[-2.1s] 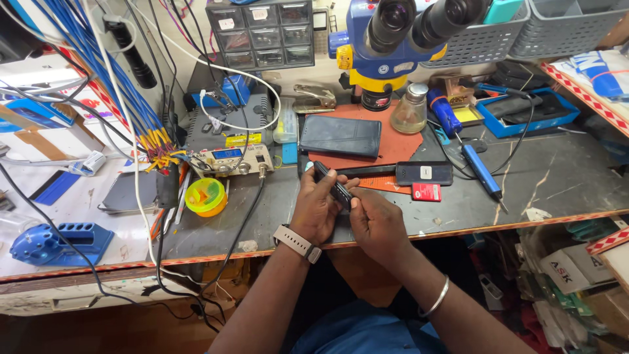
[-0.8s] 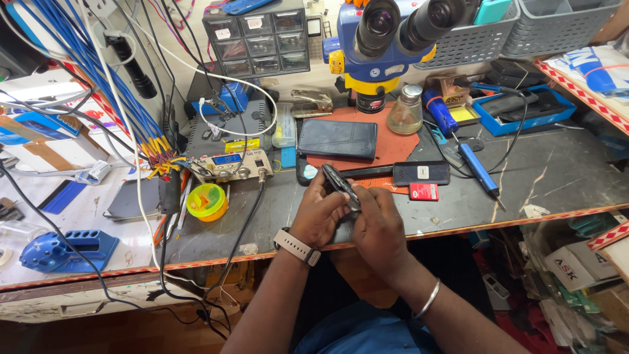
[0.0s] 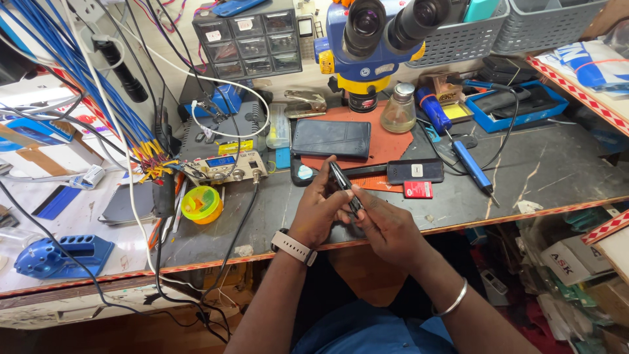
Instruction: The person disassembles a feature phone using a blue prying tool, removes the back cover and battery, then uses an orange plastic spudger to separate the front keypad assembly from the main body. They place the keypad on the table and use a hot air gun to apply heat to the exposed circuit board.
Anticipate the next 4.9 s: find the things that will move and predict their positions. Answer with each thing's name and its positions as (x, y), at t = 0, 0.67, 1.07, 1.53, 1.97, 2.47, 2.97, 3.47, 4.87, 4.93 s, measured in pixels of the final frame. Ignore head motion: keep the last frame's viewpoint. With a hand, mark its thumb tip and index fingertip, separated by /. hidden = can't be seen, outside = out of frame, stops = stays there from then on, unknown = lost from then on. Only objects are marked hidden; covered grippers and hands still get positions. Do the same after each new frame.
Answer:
black feature phone body: (345, 186) (348, 189) (354, 187) (366, 176) (356, 174) (355, 177) (354, 179) stops
phone front cover with keypad: (341, 187) (343, 189) (334, 192) (314, 190) (299, 191) stops
white keypad dome sheet: hidden hidden (361, 196) (377, 181) (366, 183) (363, 189) (362, 190) stops
left hand: (347, 194)/(334, 158) (351, 195)/(342, 162) (339, 186)/(332, 161) (310, 193)/(300, 167) (347, 197)/(333, 179) (357, 203)/(357, 179) (355, 202)/(358, 184) (356, 204)/(356, 186) (357, 201)/(358, 190) (351, 195)/(355, 186)
right hand: (359, 214)/(355, 186) (360, 215)/(357, 188) (369, 205)/(367, 182) (393, 183)/(384, 172) (380, 190)/(376, 173) (372, 201)/(372, 181) (370, 203)/(371, 182) (369, 205)/(370, 184) (368, 205)/(368, 186) (366, 205)/(367, 188)

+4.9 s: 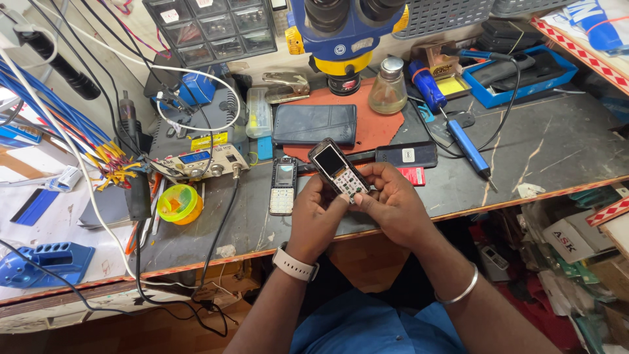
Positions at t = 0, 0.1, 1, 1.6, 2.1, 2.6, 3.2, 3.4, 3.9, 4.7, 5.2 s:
black feature phone body: (339, 171) (339, 172) (333, 183) (332, 182) (333, 183) (330, 184) (325, 178) stops
white keypad dome sheet: (349, 184) (348, 185) (330, 204) (328, 201) (329, 201) (330, 204) (323, 195) (325, 194) (327, 200) (330, 210) (335, 213)
left hand: (344, 193)/(345, 180) (337, 187)/(341, 176) (328, 177)/(329, 171) (327, 175)/(328, 170) (327, 176)/(329, 171) (326, 174)/(327, 170) (322, 173)/(320, 173) (323, 173)/(322, 172) (322, 172)/(320, 174) (317, 171)/(320, 171) (313, 170)/(319, 167)
right hand: (356, 197)/(356, 175) (355, 197)/(355, 177) (345, 200)/(338, 187) (341, 194)/(338, 185) (338, 192)/(336, 183) (339, 194)/(339, 187) (336, 203)/(328, 191) (335, 197)/(335, 183) (335, 205)/(326, 188) (354, 212)/(348, 208) (354, 222)/(358, 220)

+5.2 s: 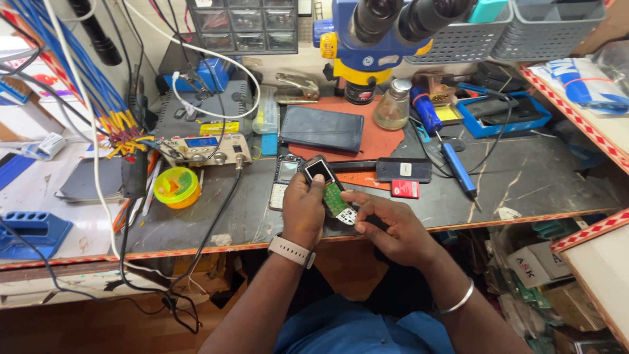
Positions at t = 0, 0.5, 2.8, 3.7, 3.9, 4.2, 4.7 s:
black feature phone body: (327, 187) (324, 186) (340, 195) stops
white keypad dome sheet: (347, 215) (419, 196) (516, 174) (523, 177) stops
orange and blue toothbrush: (122, 214) hidden (107, 217) (427, 142) (432, 121) (425, 111) (422, 99)
left hand: (320, 175)/(325, 173) (318, 174)/(323, 170) (101, 208)/(91, 220) (360, 205)/(343, 202) (342, 192)/(327, 198) stops
right hand: (357, 227)/(361, 225) (419, 198)/(422, 195) (507, 175)/(524, 174) (420, 168)/(416, 158) (430, 137)/(431, 122) (423, 127)/(418, 117) (427, 106)/(417, 106)

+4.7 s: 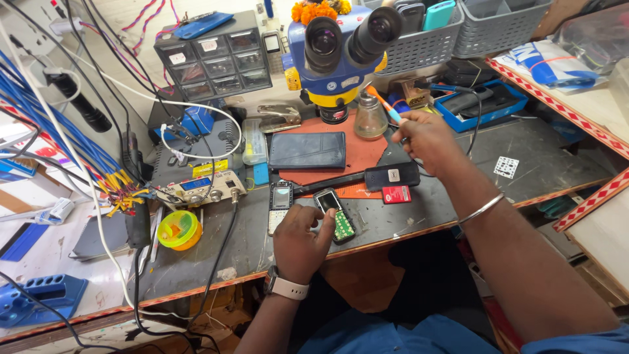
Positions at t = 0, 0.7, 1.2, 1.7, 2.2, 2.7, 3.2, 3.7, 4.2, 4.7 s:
orange and blue toothbrush: (392, 112) (395, 105) (393, 110) (379, 93) (408, 91) (399, 105) (395, 112) stops
glass bottle with metal cap: (371, 117) (371, 117) (371, 117) (370, 118) (382, 109) (373, 117) stops
left hand: (333, 211)/(320, 222) (333, 212)/(320, 222) (333, 212)/(320, 222) (334, 212)/(320, 222) (332, 212)/(319, 222) (332, 211)/(320, 220) (332, 210)/(321, 220) (321, 210)/(314, 211) (353, 239)/(326, 198) (356, 243)/(325, 193)
right hand: (399, 118)/(390, 119) (404, 113)/(395, 111) (404, 117)/(392, 101) (397, 102)/(401, 95) (423, 101)/(420, 94) (406, 110)/(403, 106) (400, 117)/(394, 109) stops

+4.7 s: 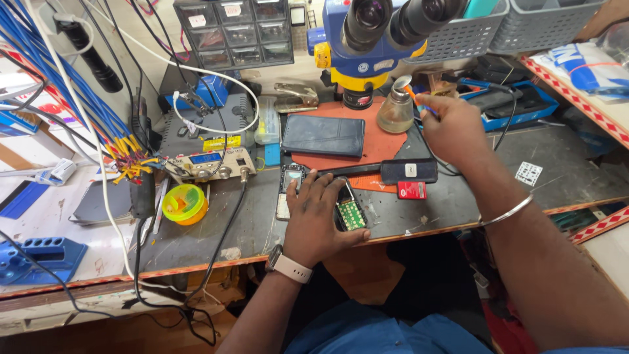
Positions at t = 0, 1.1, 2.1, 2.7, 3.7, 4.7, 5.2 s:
orange and blue toothbrush: (421, 104) (426, 103) (418, 144) (425, 116) (397, 227) (385, 225) (385, 220)
left hand: (367, 237)/(340, 182) (370, 238)/(339, 182) (366, 235)/(343, 194) (369, 233)/(343, 193) (353, 233)/(341, 200) (354, 234)/(342, 208) (354, 236)/(344, 209)
right hand: (424, 112)/(421, 99) (426, 110)/(423, 97) (428, 165)/(426, 142) (431, 129)/(428, 112) (407, 253)/(401, 222) (398, 254)/(388, 219) (395, 253)/(381, 219)

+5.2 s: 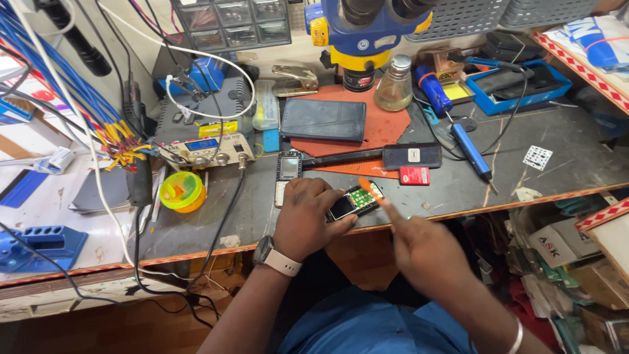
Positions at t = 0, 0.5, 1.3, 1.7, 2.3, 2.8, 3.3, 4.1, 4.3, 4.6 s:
orange and blue toothbrush: (385, 206) (392, 200) (398, 198) (386, 216) (387, 215) (389, 213) (396, 205) stops
right hand: (395, 239)/(382, 205) (399, 237)/(386, 204) (405, 234)/(393, 204) (408, 241)/(393, 205) (409, 241)/(395, 207) (412, 239)/(398, 206) (409, 241)/(393, 206) stops

